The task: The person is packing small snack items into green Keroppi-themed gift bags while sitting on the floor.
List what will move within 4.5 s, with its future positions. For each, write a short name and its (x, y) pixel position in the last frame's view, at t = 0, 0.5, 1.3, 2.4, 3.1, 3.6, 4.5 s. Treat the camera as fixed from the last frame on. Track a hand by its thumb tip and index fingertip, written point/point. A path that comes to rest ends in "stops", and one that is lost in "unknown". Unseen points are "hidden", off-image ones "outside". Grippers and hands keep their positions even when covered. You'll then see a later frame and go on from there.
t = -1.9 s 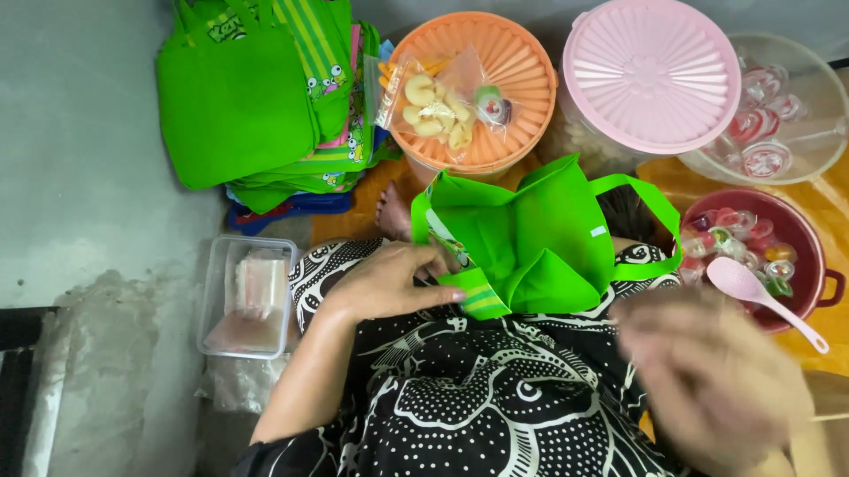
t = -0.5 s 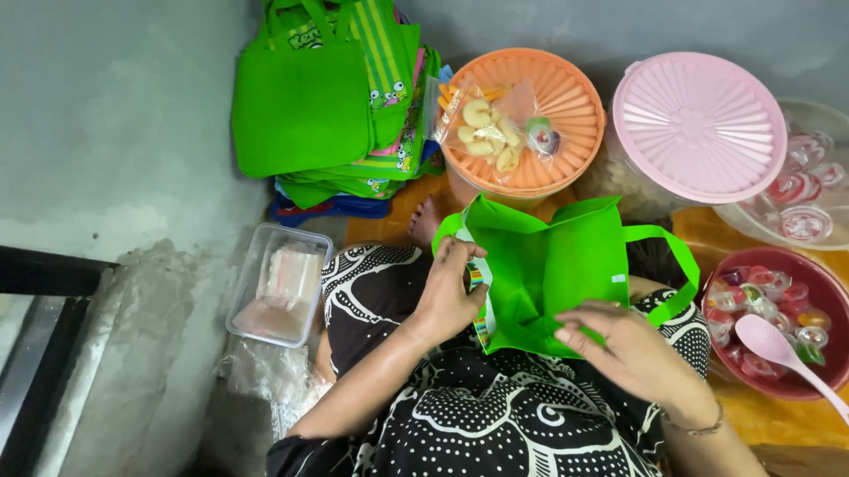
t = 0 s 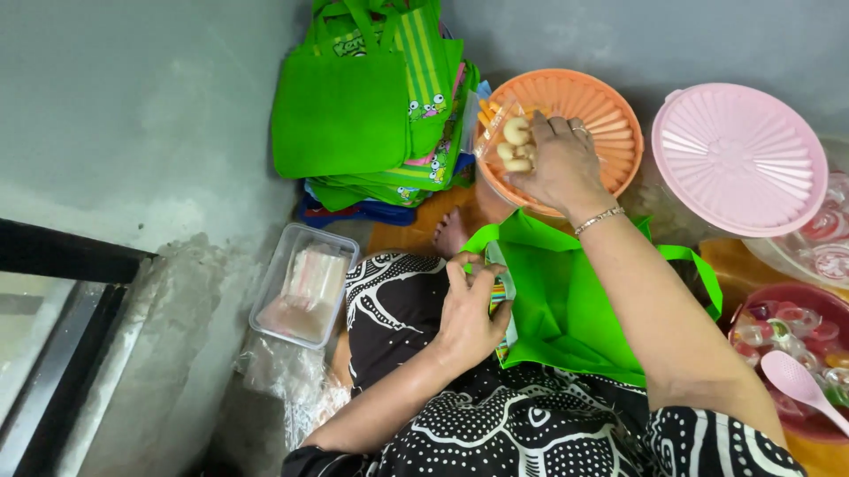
green Keroppi gift bag: (564, 302) (564, 299) (565, 296) (543, 289) (543, 286) (547, 289) (539, 296)
packet of pale round cookies: (515, 143) (507, 148) (529, 283) (527, 254) stops
packet of orange snack sticks: (494, 113) (494, 113) (494, 113) (501, 106) (520, 296) (523, 298) (529, 293)
packet of small jelly cups: (571, 156) (571, 156) (571, 156) (571, 156) (571, 156) (571, 156) (548, 232)
left hand: (507, 305)/(501, 269) (519, 307)/(487, 245) (504, 301)/(507, 242) (490, 305)/(487, 245) (477, 295)/(477, 236) (482, 304)/(476, 243) (459, 306)/(480, 273)
right hand: (506, 181)/(540, 116) (513, 175)/(528, 141) (553, 283)/(542, 274) (511, 138)/(514, 85) (538, 321)/(521, 281) (530, 311)/(531, 269) (543, 243)/(545, 215)

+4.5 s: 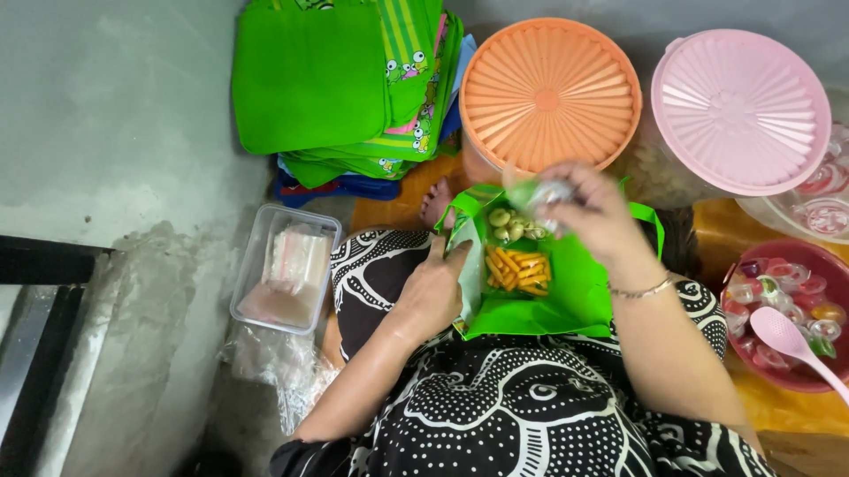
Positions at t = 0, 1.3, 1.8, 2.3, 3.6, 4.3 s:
packet of small jelly cups: (541, 199) (474, 237) (474, 237) (474, 237) (474, 237) hidden
left hand: (450, 283)/(470, 246) (453, 296)/(467, 239) (465, 289)/(478, 232) (470, 288)/(480, 231) (481, 304)/(484, 242) (474, 312)/(479, 241)
right hand: (536, 211)/(538, 181) (679, 281)/(670, 254) unknown

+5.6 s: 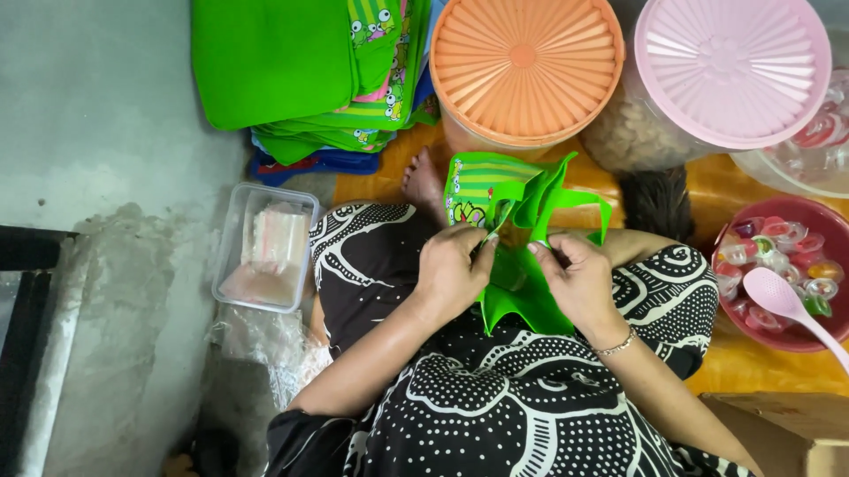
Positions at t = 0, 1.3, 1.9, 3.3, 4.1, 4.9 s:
green Keroppi gift bag: (515, 238) (510, 220) (512, 218) (540, 166) (547, 1) (547, 1)
left hand: (495, 242)/(491, 240) (517, 249)/(515, 247) (527, 267)/(527, 240) (529, 58)/(498, 79) (506, 18)/(503, 9) (402, 71)/(406, 67)
right hand: (533, 245)/(542, 257) (527, 251)/(530, 253) (534, 250)/(529, 248) (690, 342)/(671, 248) (593, 219)/(625, 207) (575, 149)/(582, 159)

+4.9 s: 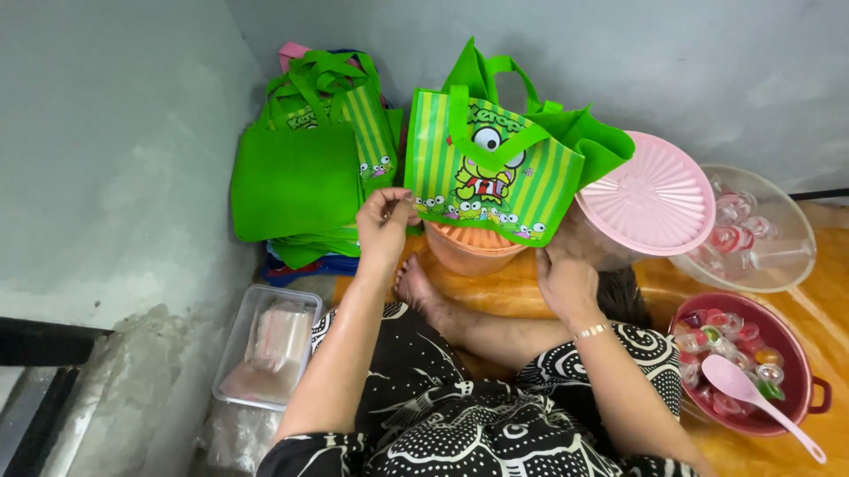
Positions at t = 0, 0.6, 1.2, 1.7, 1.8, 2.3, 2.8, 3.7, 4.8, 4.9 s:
green Keroppi gift bag: (501, 166) (500, 167) (489, 173) (495, 181) (496, 181) (510, 166) (504, 195) (514, 195) (516, 177) (520, 177)
left hand: (407, 200)/(410, 197) (408, 173)/(396, 165) (445, 188)/(441, 160) (442, 154)/(434, 135) (442, 148)/(436, 130) (454, 132)/(444, 117) (482, 161)/(478, 146) (495, 144)/(491, 161) (462, 134)/(450, 115) (454, 155)/(444, 123)
right hand: (543, 254)/(550, 261) (536, 296)/(537, 291) (528, 203)/(534, 189) (573, 171)/(586, 149) (572, 173)/(597, 132) (588, 147)/(601, 127) (546, 150)/(549, 135) (596, 121)/(582, 99) (685, 308)/(678, 305) (696, 331)/(681, 321)

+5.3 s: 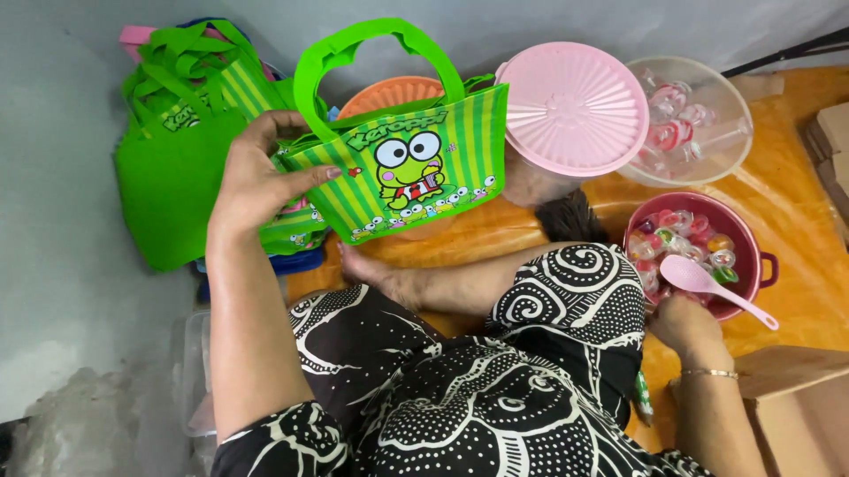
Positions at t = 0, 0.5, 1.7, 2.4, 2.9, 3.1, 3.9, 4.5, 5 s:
green Keroppi gift bag: (405, 162) (413, 164) (372, 180) (387, 198) (439, 152) (432, 155) (452, 172) (436, 178) (451, 193)
brown feather duster: (572, 220) (572, 220) (512, 97) (701, 115) (680, 114) (703, 137) (596, 151) (394, 235) (429, 163)
snack tub with pink lid: (573, 110) (573, 110) (573, 110) (563, 115) (578, 122) (586, 153) (586, 180) stops
left hand: (335, 171)/(307, 127) (337, 128)/(328, 120) (282, 163)/(283, 181) (302, 189)/(303, 204) (356, 138)/(359, 153) (362, 139)/(361, 158) (386, 157)/(374, 139) (375, 203)/(381, 210) (433, 239)/(412, 203)
right hand: (653, 313)/(658, 319) (615, 327)/(621, 322) (470, 179)/(480, 180) (606, 164)/(608, 179) (602, 170)/(628, 167) (618, 204)/(639, 204) (581, 266)/(585, 237) (476, 302)/(453, 268) (482, 275)/(478, 240)

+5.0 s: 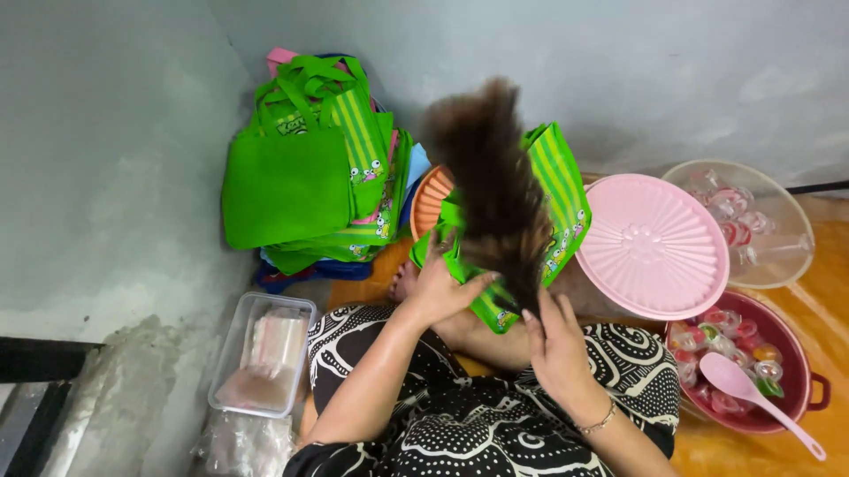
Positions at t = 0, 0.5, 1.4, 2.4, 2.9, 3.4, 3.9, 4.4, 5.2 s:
green Keroppi gift bag: (524, 232) (487, 181) (462, 222) (476, 221) (485, 187) (511, 179) (507, 160) (503, 188) (481, 195)
brown feather duster: (497, 205) (477, 226) (497, 196) (540, 242) (587, 242) (685, 225) (671, 294) (558, 310) (513, 125)
left hand: (499, 269)/(486, 233) (429, 198)/(414, 195) (433, 189)/(426, 163) (482, 180)/(461, 175) (466, 144)/(471, 143) (472, 127)/(487, 130) (500, 116)/(538, 128) (499, 137)/(516, 151) (478, 208)/(484, 202)
right hand: (531, 315)/(534, 283) (554, 340)/(546, 297) (549, 319)/(542, 276) (565, 360)/(561, 336) (597, 337)/(587, 330) (637, 371)/(622, 364) (641, 422)/(637, 442) (607, 415)/(610, 424) (534, 251)/(568, 230)

